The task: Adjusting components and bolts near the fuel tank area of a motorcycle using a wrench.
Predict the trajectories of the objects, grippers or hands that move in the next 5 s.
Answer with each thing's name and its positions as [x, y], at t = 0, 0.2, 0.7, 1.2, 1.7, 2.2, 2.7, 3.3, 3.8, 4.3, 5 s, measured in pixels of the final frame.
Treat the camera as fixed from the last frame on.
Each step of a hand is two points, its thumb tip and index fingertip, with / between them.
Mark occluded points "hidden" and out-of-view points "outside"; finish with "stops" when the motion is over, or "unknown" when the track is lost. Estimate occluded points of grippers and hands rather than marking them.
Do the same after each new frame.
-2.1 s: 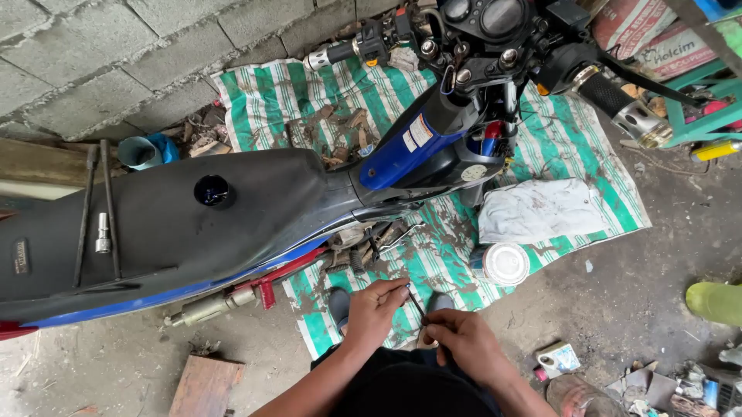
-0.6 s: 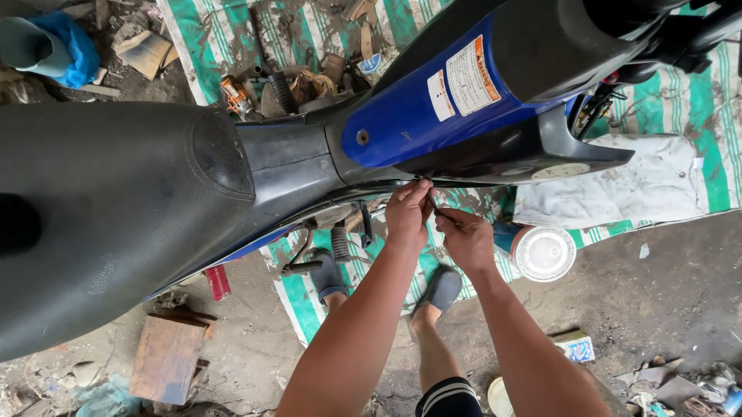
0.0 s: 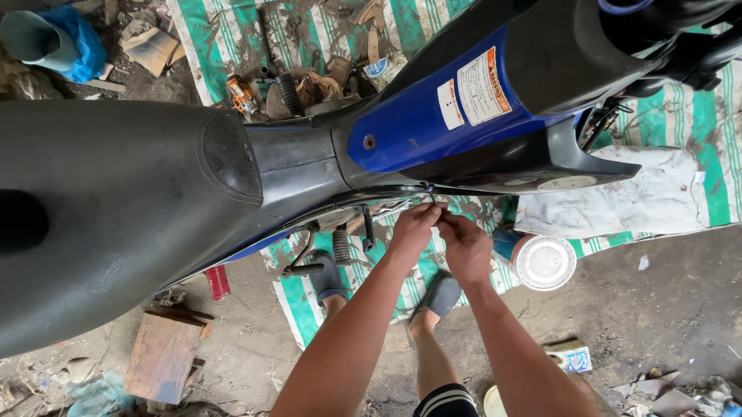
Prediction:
black L-shaped hex key: [436, 205] [437, 205] [437, 207] [440, 207] [440, 211] [441, 215] [436, 215] [440, 215] [438, 215] [434, 226] [430, 228]
left hand: [443, 205]/[444, 206] [445, 206]/[445, 203] [444, 205]/[441, 203] [443, 201]/[444, 197] [443, 200]/[444, 195] [440, 200]/[443, 196] [436, 198]/[438, 193] [435, 194]/[437, 191] [440, 198]/[438, 194] [441, 195]/[438, 201] [437, 199]/[433, 200]
right hand: [444, 223]/[444, 217] [449, 221]/[442, 217] [439, 223]/[441, 221] [446, 220]/[446, 223] [448, 217]/[439, 228] [439, 225]/[443, 217] [439, 229]/[437, 223] [444, 232]/[441, 226] [445, 227]/[436, 219] [426, 225]/[431, 216] [546, 292]/[520, 305]

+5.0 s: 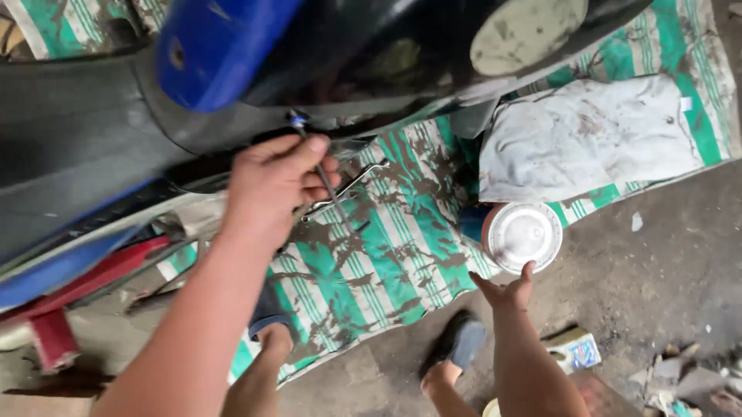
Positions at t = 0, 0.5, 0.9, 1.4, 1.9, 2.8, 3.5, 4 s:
black L-shaped hex key: [329, 189] [334, 183] [342, 179] [354, 179] [360, 179] [355, 169] [354, 174] [354, 181]
small bucket with white lid: [522, 237] [530, 245] [420, 345] [389, 384] hidden hidden hidden hidden
blue fairing bolt: [297, 119] [297, 119] [297, 119] [297, 119] [319, 123] [314, 109] [314, 114] [312, 123]
left hand: [326, 137]/[326, 143] [332, 136]/[332, 138] [339, 140]/[342, 141] [346, 135]/[355, 149] [349, 147]/[354, 152] [332, 144]/[350, 132] [337, 126]/[355, 133] [349, 139]/[347, 144]
right hand: [533, 258]/[505, 281] [509, 257]/[507, 265] [445, 359]/[443, 365] [376, 342]/[394, 309] [379, 229]/[382, 207] [383, 187]/[371, 166] [378, 210]/[379, 173] [360, 242]/[370, 197]

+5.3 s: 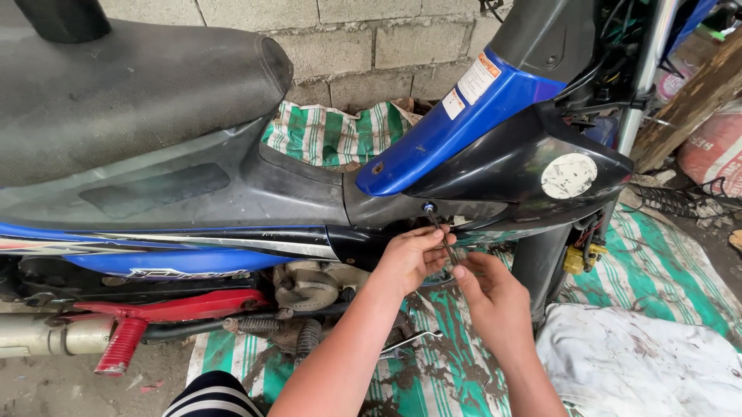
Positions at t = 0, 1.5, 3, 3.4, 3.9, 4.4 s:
left hand: [444, 233]/[449, 229] [441, 231]/[445, 232] [441, 229]/[438, 232] [445, 225]/[435, 234] [440, 224]/[438, 229] [434, 227]/[444, 227]
right hand: [459, 270]/[465, 259] [444, 283]/[490, 248] [476, 278]/[480, 247] [445, 265]/[443, 261] [438, 285]/[461, 251] [448, 264]/[441, 256]

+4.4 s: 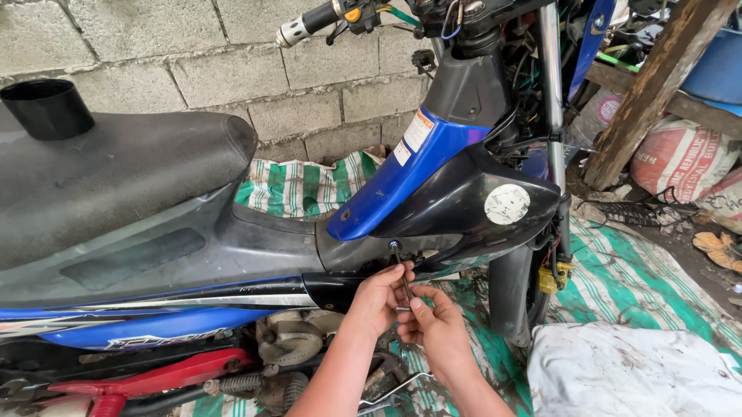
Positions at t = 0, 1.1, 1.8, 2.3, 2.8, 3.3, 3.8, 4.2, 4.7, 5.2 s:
black L-shaped hex key: [405, 281] [409, 282] [410, 281] [408, 277] [411, 280] [414, 290] [375, 274] stops
left hand: [402, 266]/[411, 265] [404, 265]/[412, 267] [408, 261]/[414, 271] [409, 267]/[414, 269] [410, 266]/[416, 268] [414, 271]/[414, 275] [356, 278]/[355, 280] [351, 284]/[354, 287] stops
right hand: [416, 300]/[410, 293] [409, 311]/[420, 293] [411, 300]/[398, 310] [416, 290]/[399, 297] [413, 300]/[425, 307] [412, 312]/[416, 296] [403, 262]/[388, 274] [396, 262]/[388, 279] stops

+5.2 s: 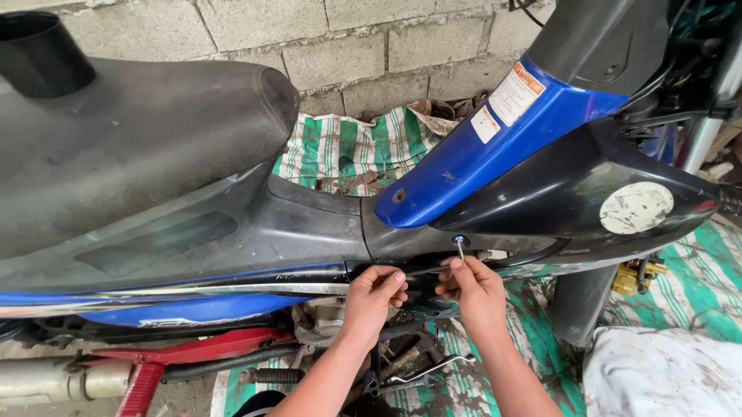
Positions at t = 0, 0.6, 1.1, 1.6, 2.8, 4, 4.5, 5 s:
black L-shaped hex key: [428, 270] [430, 270] [426, 268] [426, 264] [431, 268] [480, 265] [509, 240] [543, 211]
left hand: [403, 276]/[403, 274] [408, 276]/[410, 275] [405, 273]/[403, 265] [402, 266]/[414, 276] [407, 271]/[423, 284] [486, 207]/[476, 217] [527, 206]/[524, 208] [534, 218]/[528, 214]
right hand: [455, 261]/[442, 269] [466, 256]/[445, 262] [464, 253]/[444, 260] [466, 249]/[448, 257] [461, 246]/[445, 260] [486, 261]/[468, 262] [484, 285]/[476, 278] [489, 305]/[482, 298]

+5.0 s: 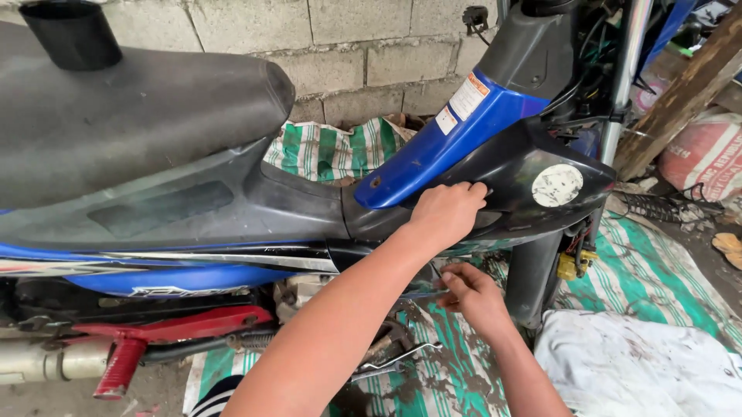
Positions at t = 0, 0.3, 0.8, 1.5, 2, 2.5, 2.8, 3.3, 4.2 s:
black L-shaped hex key: [488, 192] [503, 191] [410, 257] [411, 257] [404, 247] [401, 242] [402, 239] [399, 235] hidden
left hand: [481, 197]/[477, 196] [505, 206]/[495, 205] [394, 266]/[394, 264] [399, 265]/[400, 265] [385, 254]/[382, 249] [377, 246]/[379, 241] [376, 239]/[379, 233] [366, 233]/[373, 225] [428, 196]/[431, 200]
right hand: [446, 273]/[441, 270] [442, 269]/[433, 262] [436, 251]/[436, 239] [435, 238]/[433, 231] [436, 234]/[433, 230] [436, 230]/[430, 229] [440, 233]/[435, 232] [436, 233]/[430, 231] [441, 221]/[440, 212]

